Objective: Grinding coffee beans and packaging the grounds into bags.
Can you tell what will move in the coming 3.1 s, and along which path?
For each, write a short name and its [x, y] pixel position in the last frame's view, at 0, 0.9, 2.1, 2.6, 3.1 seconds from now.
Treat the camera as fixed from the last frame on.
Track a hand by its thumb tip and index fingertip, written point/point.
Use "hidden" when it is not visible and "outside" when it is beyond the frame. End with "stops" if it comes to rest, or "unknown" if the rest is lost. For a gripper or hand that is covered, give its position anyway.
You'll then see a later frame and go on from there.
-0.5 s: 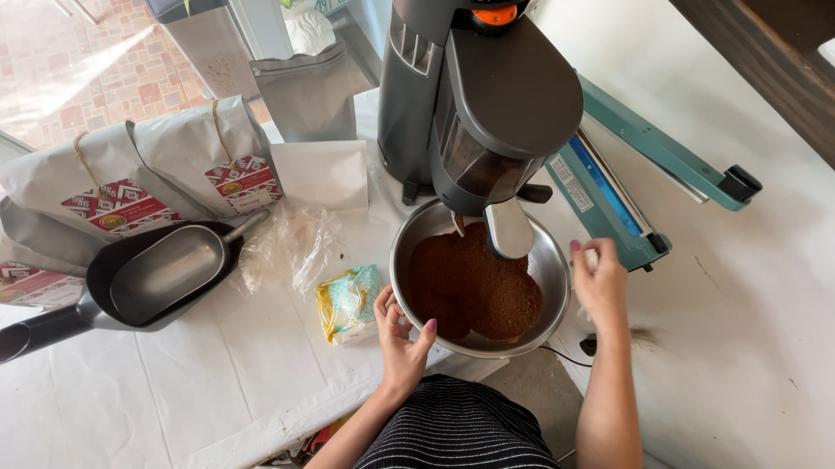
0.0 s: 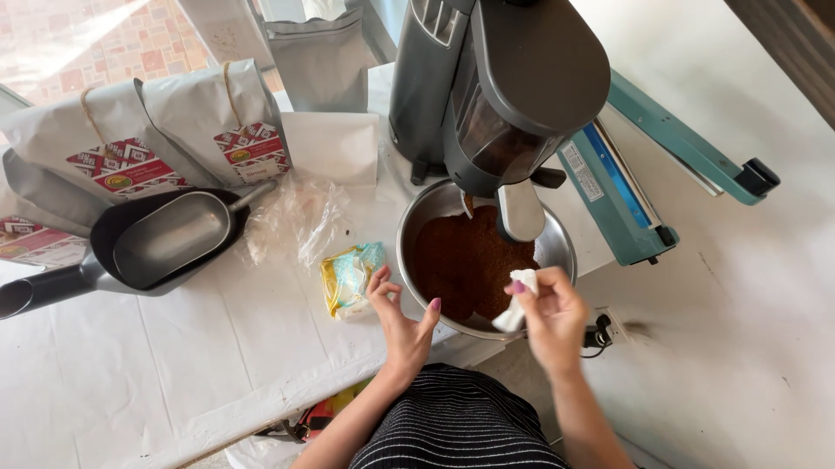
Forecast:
crumpled white tissue: [518, 297] [433, 192] hidden hidden [472, 222]
left hand: [440, 299]/[402, 294] [420, 202]/[440, 193] [454, 206]/[471, 197] [465, 212]/[491, 198] [445, 230]/[465, 229]
right hand: [520, 287]/[523, 286] [441, 327]/[469, 315] [441, 321]/[467, 318] [441, 320]/[467, 318] [441, 318]/[474, 325]

